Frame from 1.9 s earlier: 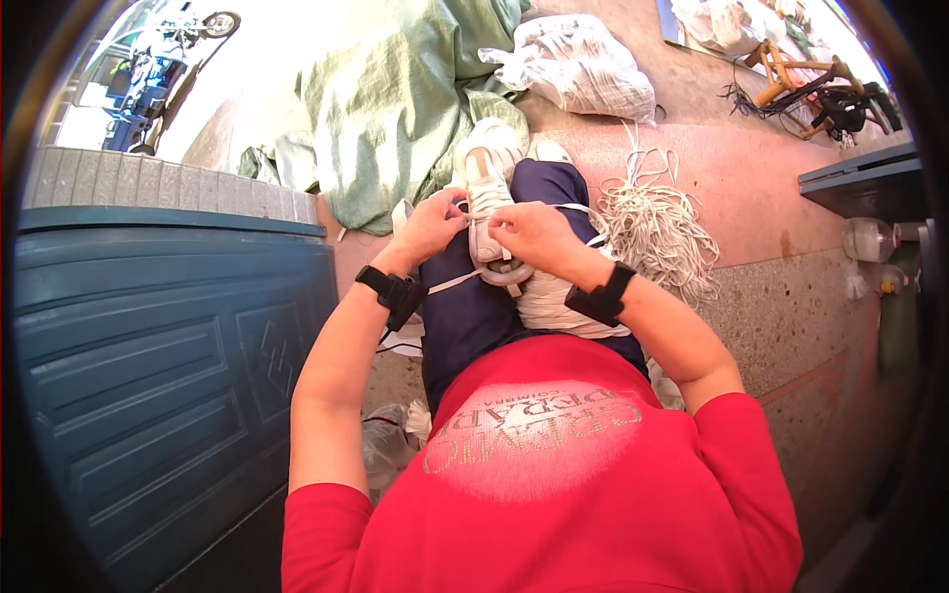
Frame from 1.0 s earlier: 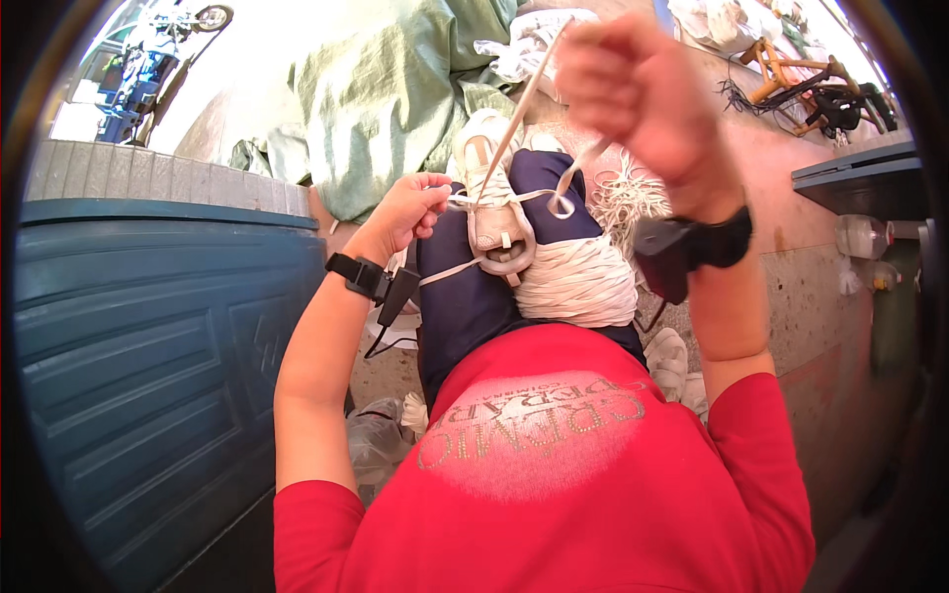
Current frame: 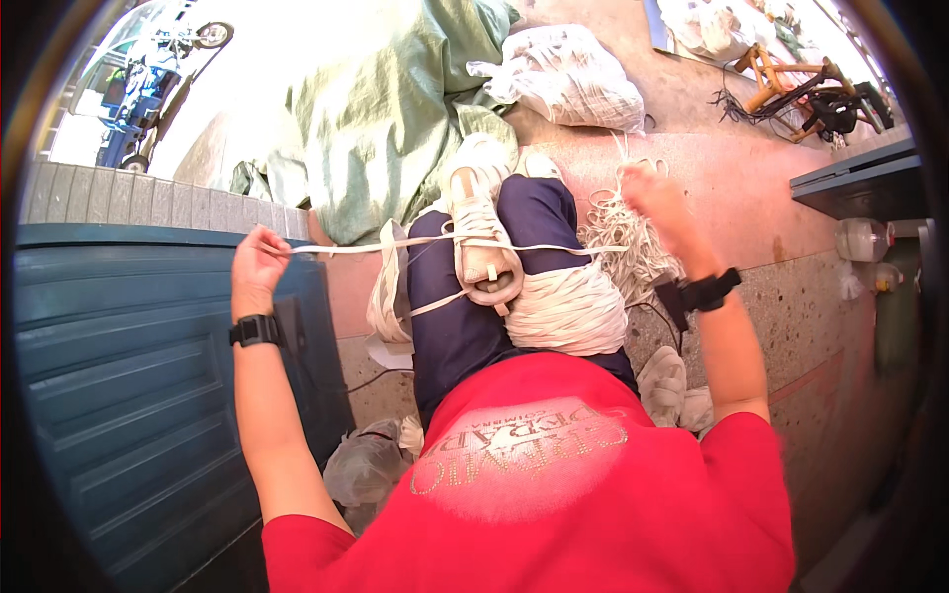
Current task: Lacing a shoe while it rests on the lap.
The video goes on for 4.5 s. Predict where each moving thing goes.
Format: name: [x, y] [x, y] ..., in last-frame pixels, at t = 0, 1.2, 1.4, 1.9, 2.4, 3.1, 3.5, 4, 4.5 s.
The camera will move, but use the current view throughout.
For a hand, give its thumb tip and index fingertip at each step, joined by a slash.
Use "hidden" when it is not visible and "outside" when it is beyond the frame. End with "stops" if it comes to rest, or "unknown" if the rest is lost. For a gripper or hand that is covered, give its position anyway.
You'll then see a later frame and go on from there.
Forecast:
flat white shoelace: [476, 236] [476, 225] [476, 225] [476, 225] [485, 225] [504, 215] [476, 233] stops
left hand: [264, 223]/[267, 229] [442, 256]/[441, 255] [446, 252]/[445, 254] [457, 254]/[447, 251] [478, 246]/[473, 240] [500, 210]/[499, 204] [449, 222]/[455, 211] [442, 250]/[440, 252] [442, 249]/[443, 249]
right hand: [633, 187]/[624, 187] [510, 235]/[512, 229] [512, 236]/[518, 232] [510, 243]/[522, 241] [515, 235]/[518, 231] [523, 175]/[522, 177] [698, 89]/[677, 84] [476, 266]/[483, 266] [478, 269]/[481, 263]

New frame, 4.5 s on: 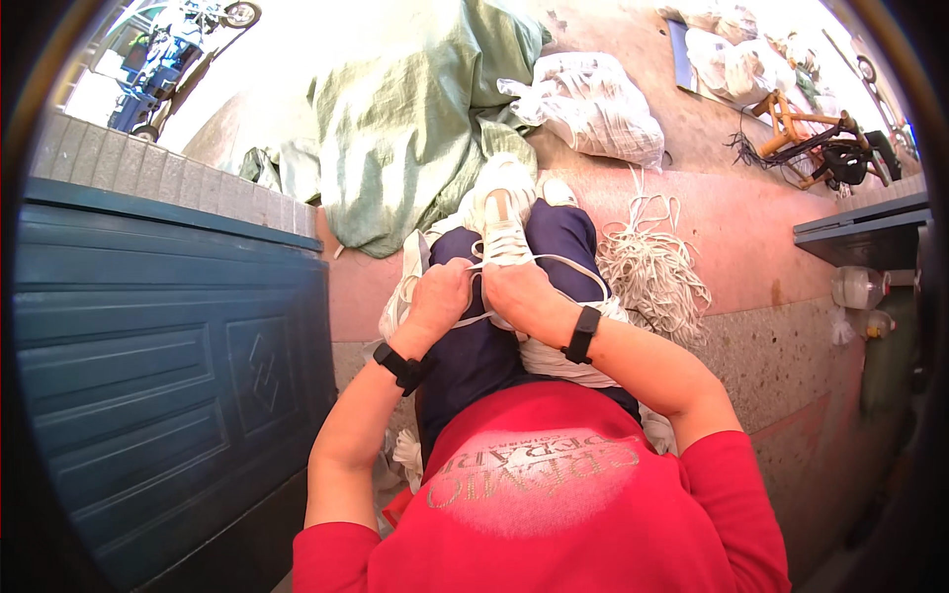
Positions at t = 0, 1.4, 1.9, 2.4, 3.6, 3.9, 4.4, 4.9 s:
white and beige sneaker: [403, 282] [403, 282] [403, 282] [403, 282] [403, 282] [403, 282] [403, 282] [344, 343]
left hand: [466, 268]/[465, 268] [345, 218]/[358, 224] [465, 286]/[466, 287] [466, 287]/[466, 286] [484, 284]/[490, 273] [508, 231]/[504, 226] [375, 327]/[374, 328] [383, 320]/[393, 326]
right hand: [500, 292]/[503, 286] [572, 283]/[568, 281] [547, 275]/[547, 270] [543, 272]/[541, 267] [532, 275]/[531, 271] [515, 230]/[519, 223] [601, 256]/[604, 243] [438, 318]/[440, 310]

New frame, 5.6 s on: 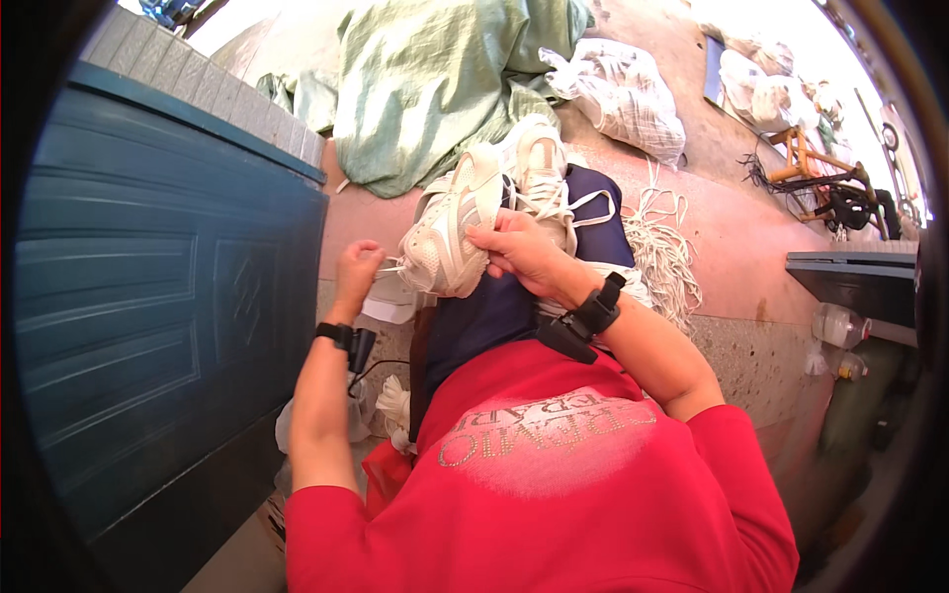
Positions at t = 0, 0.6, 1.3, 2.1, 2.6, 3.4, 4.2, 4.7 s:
white and beige sneaker: [454, 222] [566, 197] [573, 205] [556, 201] [542, 196] [553, 210] [602, 234] [602, 234]
flat white shoelace: hidden hidden hidden hidden hidden [647, 260] [687, 150] [582, 234]
left hand: [387, 249]/[385, 246] [508, 239]/[482, 224] [513, 233]/[495, 233] [507, 227]/[496, 222] [507, 235]/[496, 229] [543, 254]/[542, 244] [648, 164]/[648, 180] [568, 235]/[559, 237]
right hand: [476, 227]/[470, 233] [593, 203]/[573, 193] [570, 243]/[580, 230] [562, 239]/[565, 214] [556, 246]/[558, 221] [638, 254]/[635, 249] [722, 158]/[716, 154] [572, 241]/[560, 234]

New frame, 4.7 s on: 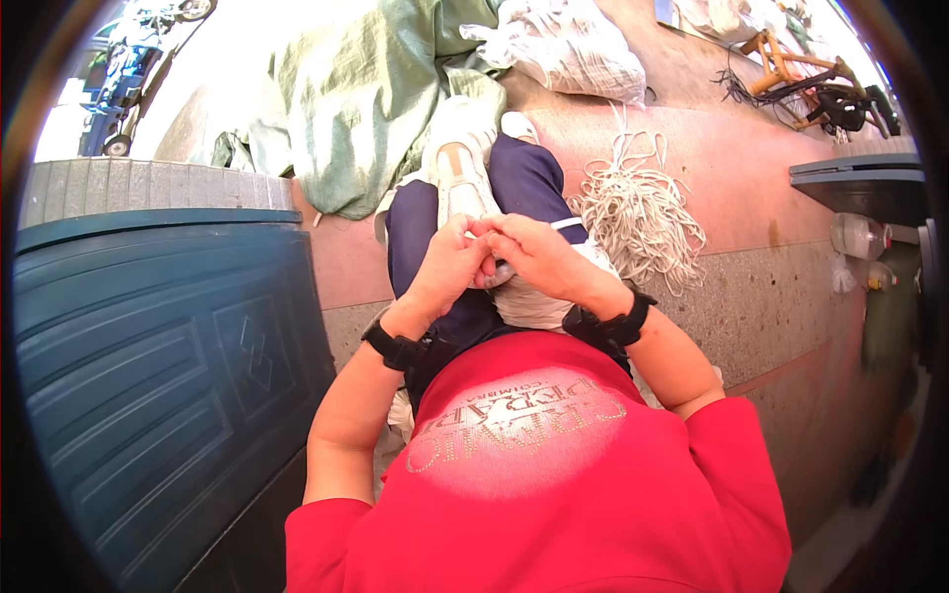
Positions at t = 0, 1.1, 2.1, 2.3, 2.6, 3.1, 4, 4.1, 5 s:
white and beige sneaker: [463, 181] [466, 203] stops
flat white shoelace: [512, 230] [461, 192] [451, 188] [458, 191] [474, 190] [536, 180] [479, 181] [488, 177] [472, 181]
left hand: [496, 235]/[491, 237] [454, 209]/[445, 196] [338, 193]/[334, 199] [123, 374]/[124, 383] [100, 441]/[110, 448] [85, 364]/[77, 350] [464, 196]/[463, 197] [475, 190]/[476, 191] [466, 184]/[469, 185]
right hand: [497, 243]/[487, 237] [468, 188]/[473, 196] [512, 185]/[512, 173] [685, 175]/[678, 171] [827, 205]/[819, 200] unknown

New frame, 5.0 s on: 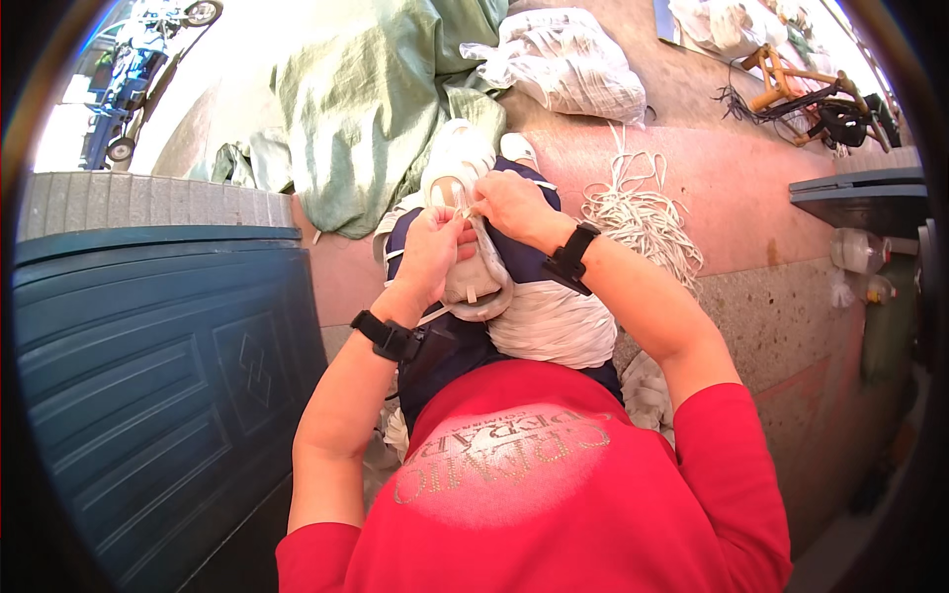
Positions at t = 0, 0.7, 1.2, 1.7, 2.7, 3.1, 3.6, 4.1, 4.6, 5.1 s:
flat white shoelace: [467, 212] [481, 202] [467, 218] [473, 219] [471, 219] [444, 231] [446, 209] [449, 211] [445, 222] [520, 277]
left hand: [461, 216]/[464, 217] [473, 227]/[466, 231] [457, 281]/[461, 285] [418, 251]/[423, 251] [471, 198]/[465, 210] [427, 248]/[430, 254] [431, 225]/[428, 228] [441, 224]/[436, 220] [440, 235]/[445, 227] [496, 280]/[502, 261]
right hand: [482, 207]/[486, 208] [487, 224]/[486, 225] [587, 263]/[579, 270] [772, 282]/[770, 286] [505, 298]/[520, 293] [457, 234]/[459, 218] [452, 210]/[465, 210] [461, 212]/[469, 213] [455, 235]/[464, 235] [539, 286]/[549, 293]

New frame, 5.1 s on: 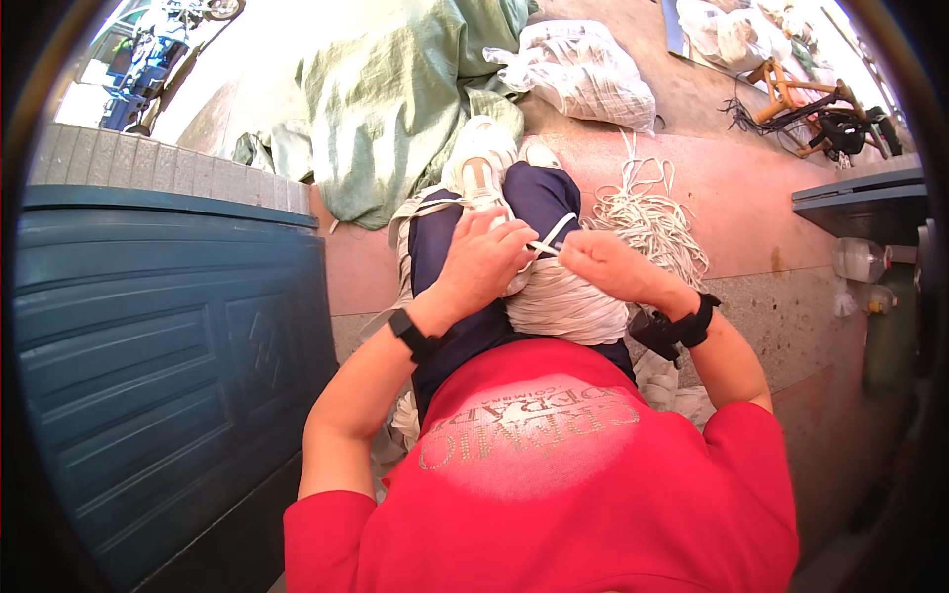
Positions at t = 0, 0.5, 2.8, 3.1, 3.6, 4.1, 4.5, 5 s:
flat white shoelace: [543, 246] [514, 199] [498, 199] [488, 193] [502, 175] [651, 41] [494, 174] [485, 208]
left hand: [521, 250]/[526, 231] [509, 203]/[514, 206] [481, 195]/[480, 189] [467, 194]/[469, 186] [486, 163]/[485, 164] [518, 197]/[521, 183] [125, 279]/[128, 293] [368, 220]/[376, 233]
right hand: [562, 253]/[570, 263] [531, 189]/[514, 198] unknown

